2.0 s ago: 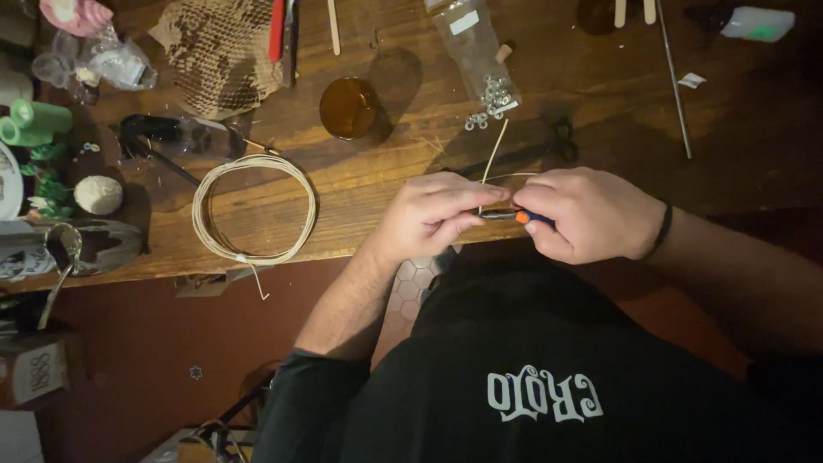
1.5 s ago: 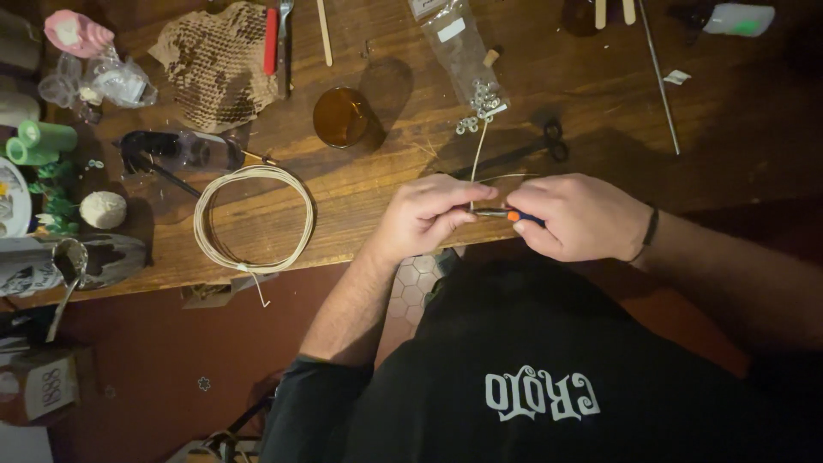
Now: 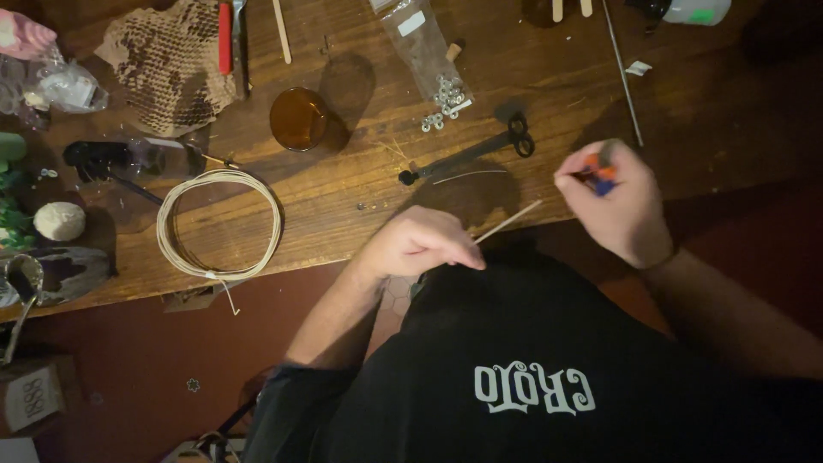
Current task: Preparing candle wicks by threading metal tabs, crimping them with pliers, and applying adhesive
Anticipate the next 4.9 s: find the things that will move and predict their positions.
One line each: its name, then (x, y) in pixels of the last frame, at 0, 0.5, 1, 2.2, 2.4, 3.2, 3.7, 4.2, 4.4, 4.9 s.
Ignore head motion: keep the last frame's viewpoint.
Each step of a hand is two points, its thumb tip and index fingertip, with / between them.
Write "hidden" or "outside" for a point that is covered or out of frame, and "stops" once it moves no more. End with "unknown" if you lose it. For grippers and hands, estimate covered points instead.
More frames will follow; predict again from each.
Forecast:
orange and blue pliers: (601, 167) (506, 198) (553, 218) (419, 130) (416, 130) (447, 150) (454, 154) (456, 163) (459, 155) (491, 120)
short candle wick with metal tab: (504, 224) (421, 159) (492, 98) hidden hidden (487, 105) stops
short curved candle wick: (471, 174) (479, 187) (513, 205) (383, 244) (386, 244) (416, 231) (419, 236) (427, 203) (431, 195) (438, 192)
small round metal wick tab: hidden hidden hidden hidden hidden (417, 193) (426, 196) (426, 198) (427, 207) (429, 232)
left hand: (465, 260)/(479, 270) (401, 206)/(402, 206) (466, 132)/(474, 139) (374, 227)/(378, 225) (381, 225)/(385, 225) (420, 212)/(422, 210) (422, 211)/(424, 209) (428, 210)/(424, 191) (428, 205)/(427, 192) (430, 243)/(428, 205)
right hand: (563, 179)/(571, 167) (517, 188)/(514, 187) (541, 207)/(543, 201) (440, 119)/(429, 121) (435, 120)/(426, 121) (420, 189)/(424, 171) (429, 197)/(431, 175) (430, 199)/(432, 176) (429, 185)/(436, 164) (453, 149)/(464, 130)

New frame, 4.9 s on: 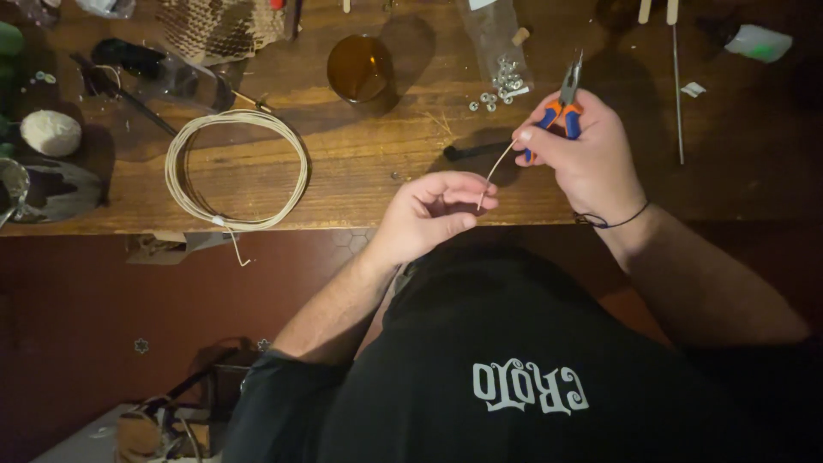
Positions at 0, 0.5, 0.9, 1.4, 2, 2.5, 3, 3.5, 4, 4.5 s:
orange and blue pliers: (563, 108) (562, 100) (560, 184) (511, 204) (509, 216) (510, 218) (511, 218) (535, 201) (621, 155) (647, 190)
short curved candle wick: (492, 172) (491, 163) (470, 140) (490, 151) (499, 160) (501, 160) (503, 161) (439, 182) (433, 244) (498, 293)
small round metal wick tab: (478, 210) (472, 204) (453, 192) (472, 210) (475, 215) (477, 213) (479, 213) hidden hidden hidden
left hand: (477, 221)/(482, 183) (480, 208)/(490, 183) (458, 194)/(473, 174) (477, 216)/(494, 193) (482, 221)/(498, 201) (485, 220)/(501, 201) (487, 218)/(504, 200) (418, 234)/(438, 218) (391, 275)/(409, 279) (450, 326)/(468, 330)
right hand: (518, 131)/(532, 115) (519, 127)/(532, 111) (546, 200)/(539, 195) (500, 229)/(495, 201) (496, 247)/(507, 216) (500, 251)/(517, 223) (493, 248)/(515, 218) (515, 209)/(527, 189) (583, 172)/(628, 156) (526, 286)/(522, 277)

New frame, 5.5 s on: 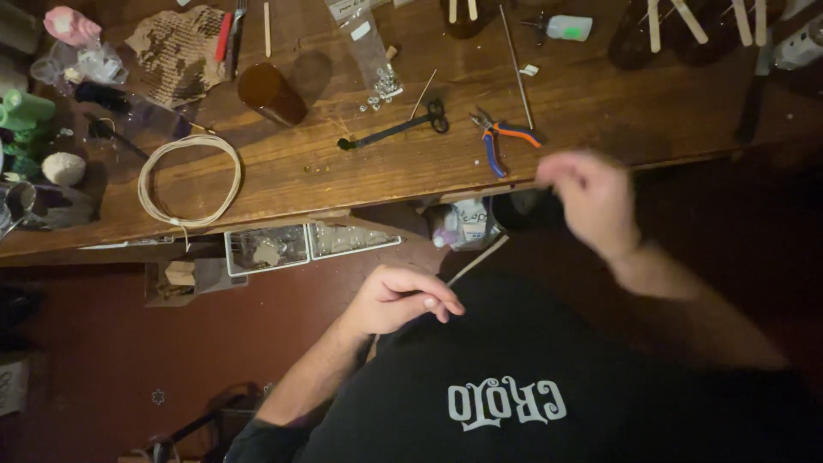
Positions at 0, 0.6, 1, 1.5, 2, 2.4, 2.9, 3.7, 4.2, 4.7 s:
short curved candle wick: (475, 261) (367, 220) (286, 186) (238, 78) (291, 67) (298, 70) (284, 69) hidden hidden hidden
small round metal wick tab: hidden hidden hidden hidden hidden hidden hidden (325, 88) (289, 94) (282, 130)
thin metal straw: (517, 68) (508, 79) (462, 84) (383, 89) (381, 81) (380, 83) (367, 82) (344, 97) (320, 107) hidden
left hand: (441, 304)/(454, 303) (330, 258)/(345, 259) (245, 221)/(262, 219) (193, 89)/(227, 83) (252, 81)/(277, 71) (259, 83)/(284, 78) (246, 84)/(270, 77) (300, 105)/(297, 50) (300, 101)/(304, 94) (280, 135)/(297, 137)
right hand: (552, 170)/(540, 170) (515, 69)/(498, 72) (465, 69)/(452, 76) (374, 84)/(368, 82) (370, 77)/(368, 72) (377, 72)/(371, 68) (357, 76)/(356, 74) (361, 109)/(353, 98) (386, 92)/(391, 82) (569, 44)/(563, 35)

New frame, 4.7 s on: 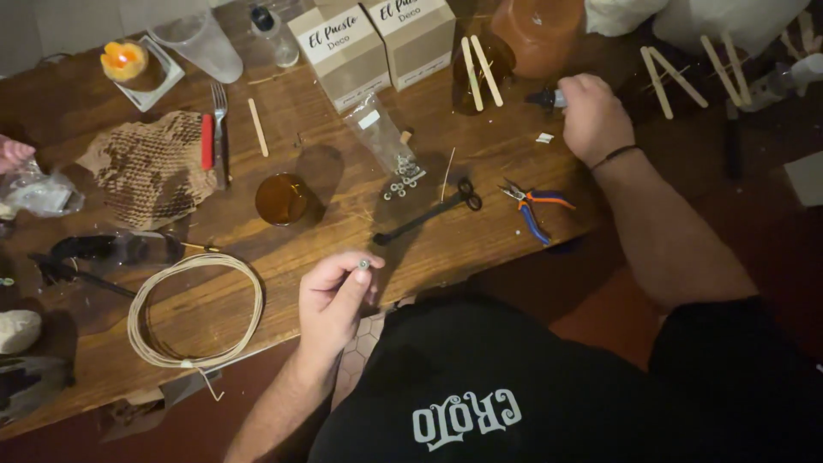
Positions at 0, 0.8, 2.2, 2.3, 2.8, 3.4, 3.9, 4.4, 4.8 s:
small round metal wick tab: (364, 264) (373, 207) (358, 203) (358, 203) (351, 204) (347, 203) (347, 205) (339, 205) (323, 221)
thin metal straw: hidden hidden (369, 208) (369, 209) (366, 208) (364, 209) (363, 210) (359, 209) (344, 219)
glue bottle with green label: (561, 98) (451, 118) (385, 142) (384, 142) (385, 139) (370, 147) (381, 134) (397, 174) (556, 119)
left hand: (366, 271)/(380, 266) (376, 219)/(383, 205) (362, 215)/(365, 203) (360, 216)/(364, 202) (351, 217)/(359, 196) (348, 213)/(358, 199) (346, 216)/(356, 202) (341, 215)/(348, 200) (326, 233)/(331, 220)
right hand: (579, 112)/(571, 105) (460, 126)/(437, 109) (369, 133)/(370, 139) (368, 136)/(369, 139) (371, 128)/(370, 130) (359, 154)/(363, 133) (365, 137)/(366, 127) (417, 198)/(391, 161) (565, 116)/(592, 88)

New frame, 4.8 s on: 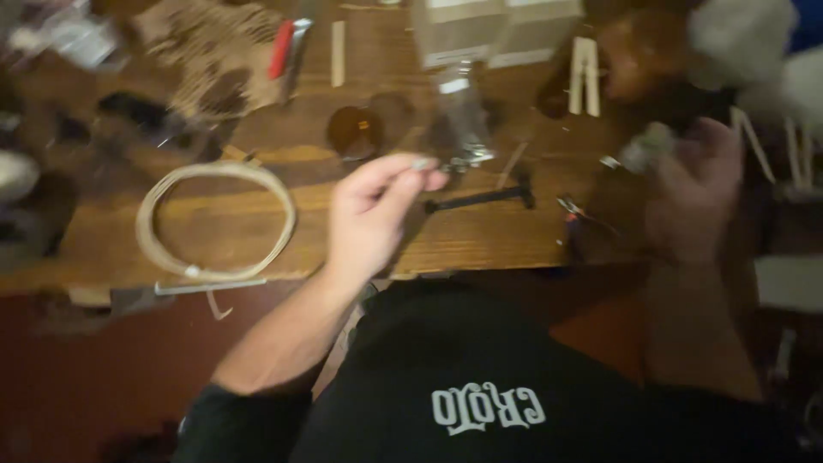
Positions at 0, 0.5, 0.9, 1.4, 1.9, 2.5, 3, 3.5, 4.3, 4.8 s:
small round metal wick tab: (422, 163) (430, 182) (459, 157) (442, 145) (450, 157) (390, 169) (375, 151) (375, 151) (372, 151) hidden
thin metal straw: (444, 168) (448, 184) (451, 194) (454, 205) (482, 216) (442, 237) (418, 213) (414, 210) (408, 205) (401, 196)
glue bottle with green label: (652, 144) (627, 126) (619, 132) stops
amber glass jar: (356, 134) (356, 134) (356, 134) (356, 134) (356, 134) (382, 164) (379, 167) (379, 169) (377, 170) (366, 161)
left hand: (421, 176)/(429, 165) (432, 192)/(440, 178) (468, 174)/(467, 155) (461, 178)/(446, 142) (392, 183)/(315, 120) (371, 190)/(352, 128) (376, 191)/(347, 130) (373, 188)/(346, 131) (373, 186)/(345, 133) (378, 182)/(333, 130)
right hand: (660, 145)/(697, 126) (616, 137)/(655, 108) (491, 236)/(492, 207) (456, 246)/(458, 231) (495, 249)/(494, 237) (459, 260)/(448, 256) (427, 228)/(416, 229) (419, 222)/(411, 230) (410, 208)/(399, 196) (396, 204)/(378, 180)

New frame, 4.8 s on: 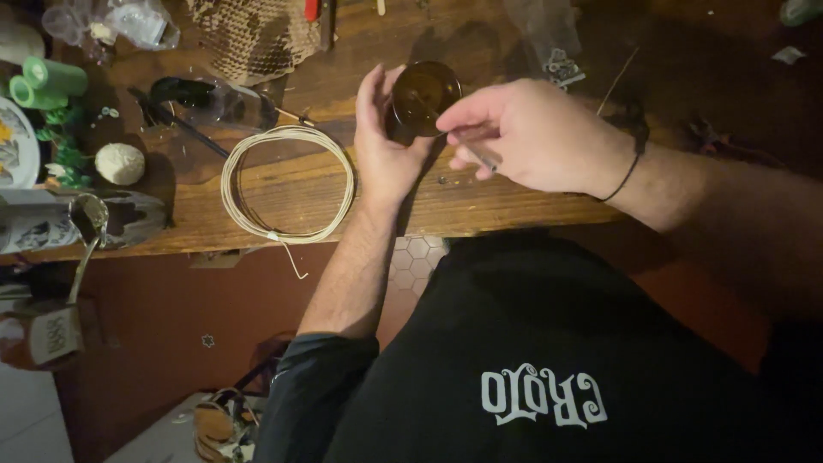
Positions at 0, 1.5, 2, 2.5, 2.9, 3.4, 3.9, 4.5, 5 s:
thin metal straw: (463, 144) (412, 54) (411, 56) (410, 60) (409, 62) (408, 57) (400, 49) outside (657, 117)
amber glass jar: (422, 102) (410, 87) (409, 86) (408, 85) (408, 86) (408, 85) (410, 85) (416, 78) (406, 77)
left hand: (440, 125)/(381, 69) (438, 118)/(381, 59) (437, 117)/(382, 59) (437, 117)/(382, 58) (437, 118)/(382, 60) (437, 120)/(383, 59) (437, 120)/(382, 59) (438, 122)/(386, 57) (406, 124)/(349, 64)
right hand: (457, 157)/(436, 127) (406, 73)/(415, 60) (407, 75)/(409, 61) (408, 76)/(406, 63) (407, 75)/(405, 67) (407, 76)/(410, 64) (401, 72)/(406, 58) outside unknown

